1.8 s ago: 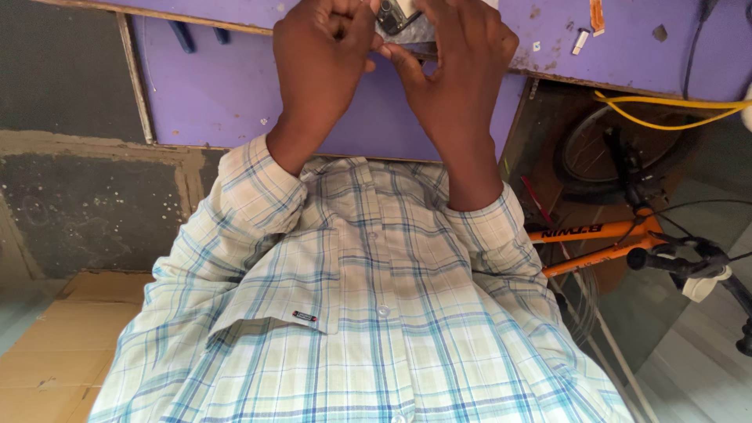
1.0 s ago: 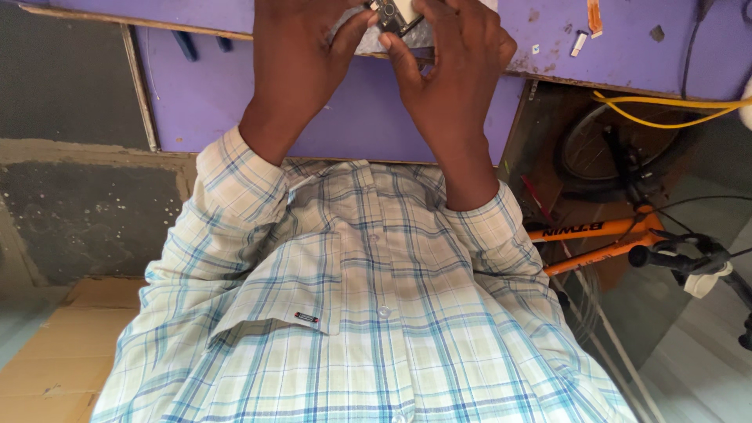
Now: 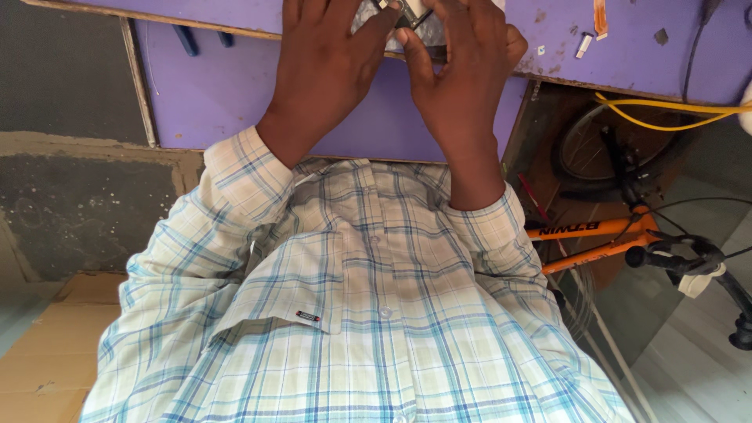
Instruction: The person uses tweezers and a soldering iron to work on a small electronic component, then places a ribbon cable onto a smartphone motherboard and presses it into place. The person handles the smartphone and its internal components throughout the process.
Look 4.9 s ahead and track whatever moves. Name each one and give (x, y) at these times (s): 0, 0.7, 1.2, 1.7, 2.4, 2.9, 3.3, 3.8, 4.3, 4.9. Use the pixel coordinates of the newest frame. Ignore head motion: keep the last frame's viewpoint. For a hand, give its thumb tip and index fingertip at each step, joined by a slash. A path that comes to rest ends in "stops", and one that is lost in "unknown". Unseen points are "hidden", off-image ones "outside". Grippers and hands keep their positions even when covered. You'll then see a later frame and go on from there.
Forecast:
opened smartphone: (410, 11) (409, 18) (403, 22) (401, 18) outside stops
curved metal tweezers: hidden hidden hidden hidden hidden hidden (420, 125) (395, 192) (415, 201) (417, 85)
white foam sheet: (430, 32) (443, 31) (439, 34) (435, 34) outside stops
left hand: (371, 42)/(388, 14) (392, 59)/(393, 27) (382, 54)/(400, 37) (386, 51)/(392, 37) (377, 61)/(378, 38) (374, 74)/(371, 47) (406, 116)/(405, 84) (295, 130)/(292, 133) (366, 193)/(384, 174) unknown
right hand: (402, 38)/outside (407, 54)/(456, 13) (410, 48)/(437, 15) (408, 45)/(436, 11) outside outside (417, 142)/(423, 133) (385, 199)/(403, 192) (378, 195)/(397, 182) (504, 110)/(504, 93)

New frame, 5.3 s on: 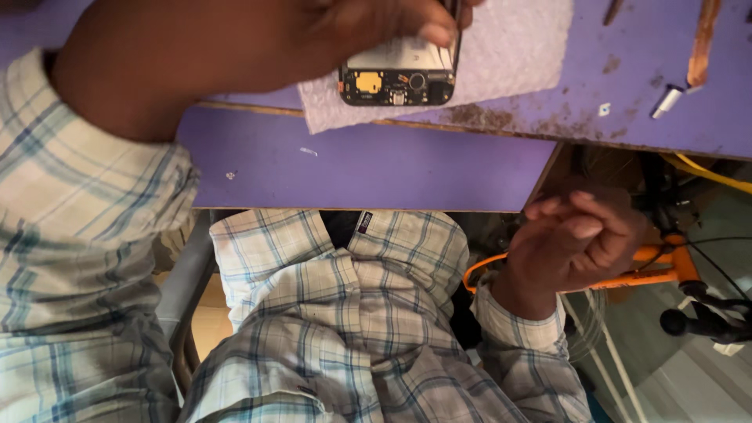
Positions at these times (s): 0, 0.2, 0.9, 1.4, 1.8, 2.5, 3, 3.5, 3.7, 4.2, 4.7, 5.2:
curved metal tweezers: (463, 103) (476, 18) (459, 161) (456, 171) (436, 167) (435, 157) (419, 158) (426, 152) (425, 134) (419, 144) stops
right hand: (585, 230)/(582, 199) (572, 238)/(572, 205) (541, 236)/(541, 206) (543, 233)/(542, 204) stops

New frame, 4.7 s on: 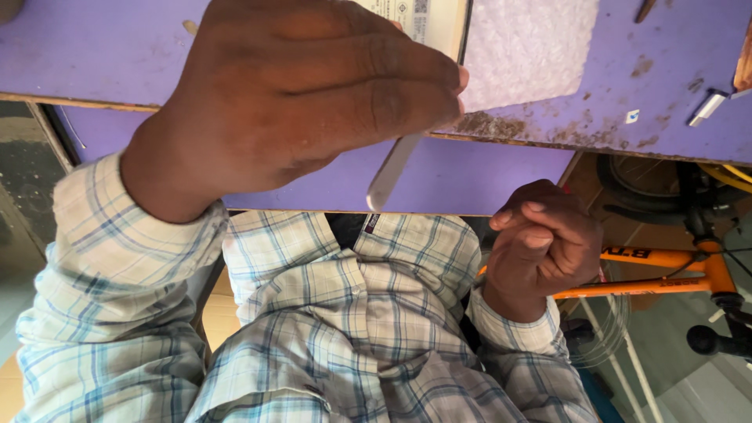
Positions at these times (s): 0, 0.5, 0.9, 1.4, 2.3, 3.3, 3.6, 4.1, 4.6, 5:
opened smartphone: (423, 22) (423, 22) (423, 22) (423, 22) (423, 22) (423, 22) (423, 22) (423, 22) (423, 22) outside
curved metal tweezers: (394, 167) (400, 167) (375, 201) (396, 185) (405, 168) (410, 158) (421, 155) (436, 150) (422, 147) (417, 144)
white foam sheet: (519, 54) (519, 54) (519, 54) (519, 54) (519, 54) (519, 54) (519, 54) (519, 54) (519, 54) outside
left hand: (374, 122)/(409, 111) (369, 127)/(403, 113) (392, 144)/(417, 131) (383, 126)/(431, 122) (385, 123)/(421, 104) (366, 115)/(409, 102) (390, 153)/(446, 98) (398, 124)/(450, 93) (397, 121)/(434, 94) (389, 113)/(433, 82)
right hand: (534, 238)/(535, 207) (535, 239)/(537, 206) (537, 237)/(540, 206) (540, 237)/(542, 202) (540, 232)/(540, 200) (424, 178)/(500, 151) (371, 143)/(509, 85) (405, 125)/(569, 44) (386, 132)/(574, 45) (360, 117)/(558, 14)

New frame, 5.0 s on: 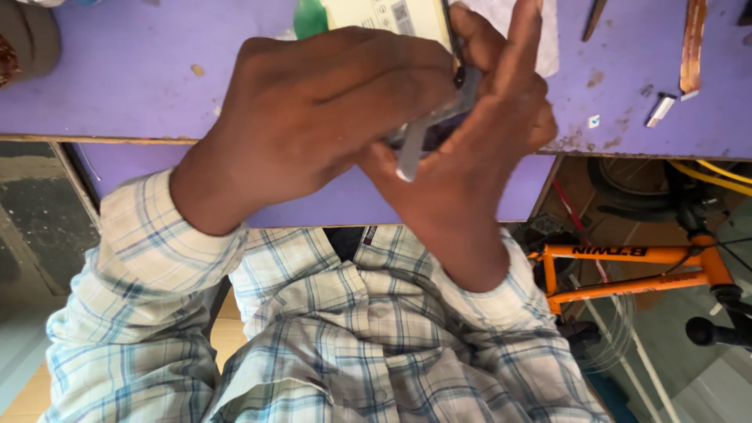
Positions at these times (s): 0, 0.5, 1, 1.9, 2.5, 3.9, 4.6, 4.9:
opened smartphone: (390, 19) (370, 13) (360, 7) (320, 5) (370, 11) (422, 105) (427, 104) (429, 104)
curved metal tweezers: (414, 146) (421, 150) (439, 149) (459, 90) (370, 116) (597, 121) (582, 120) (588, 118)
left hand: (387, 119)/(425, 90) (394, 136)/(436, 82) (395, 125)/(443, 79) (393, 93)/(444, 49) (390, 106)/(409, 66) (388, 162)/(409, 59) (393, 145)/(394, 62) (393, 153)/(409, 60)
right hand: (359, 126)/(530, 28) (372, 146)/outside (372, 146)/outside (374, 150)/(534, 18) (378, 170)/(541, 28) (591, 107)/(594, 106) (562, 93)/(577, 98) (568, 96)/(581, 102)

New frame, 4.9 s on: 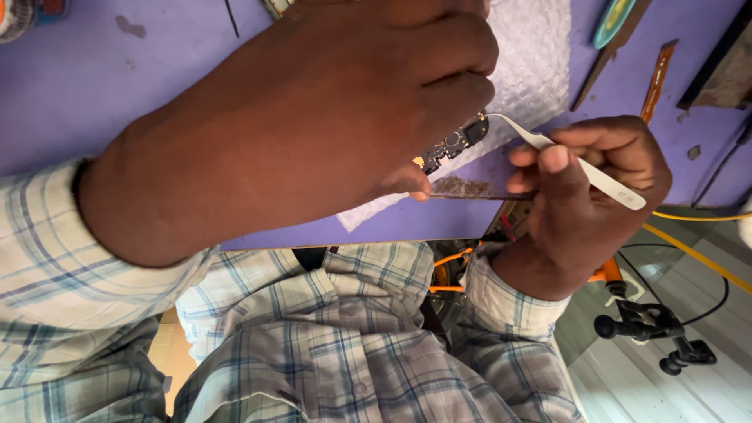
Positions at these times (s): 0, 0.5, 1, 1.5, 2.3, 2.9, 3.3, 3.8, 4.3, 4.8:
opened smartphone: (454, 142) (456, 142) (454, 141) (447, 135) (446, 133) stops
left hand: (408, 185)/(447, 101) (407, 189)/(453, 105) (409, 192)/(449, 112) (402, 197)/(474, 98) (401, 200)/(477, 96) (402, 198)/(477, 94) (407, 196)/(475, 99) (420, 198)/(472, 96) stops
right hand: (559, 141)/(562, 144) (564, 139)/(563, 140) (553, 137)/(560, 138) (553, 140)/(559, 130) (564, 130)/(561, 130) (561, 129)/(558, 131) (560, 130)/(563, 126) (550, 133)/(558, 133) stops

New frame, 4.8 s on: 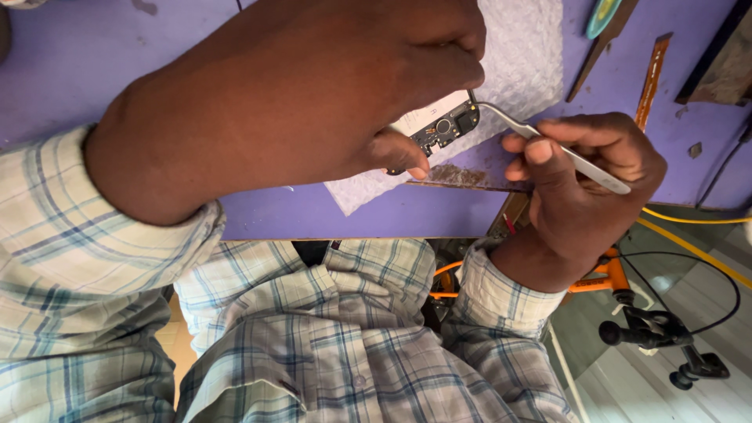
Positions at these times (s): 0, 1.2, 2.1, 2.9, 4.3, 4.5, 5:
opened smartphone: (435, 120) (428, 115) (413, 121) (412, 123) hidden hidden (413, 155)
curved metal tweezers: (556, 148) (536, 167) (531, 165) (525, 164) (580, 181) (576, 161) (541, 76)
left hand: (410, 185)/(459, 85) (414, 181)/(467, 65) (420, 73)/(425, 35) (417, 62)/(402, 45) (451, 176)/(498, 121) (468, 178)/(517, 123) (502, 127)/(509, 89)
right hand: (541, 132)/(554, 129) (514, 163)/(538, 149) (514, 162)/(540, 155) (505, 151)/(529, 149) (475, 170)/(552, 127) (504, 166)/(571, 109) (684, 235)/(664, 185)

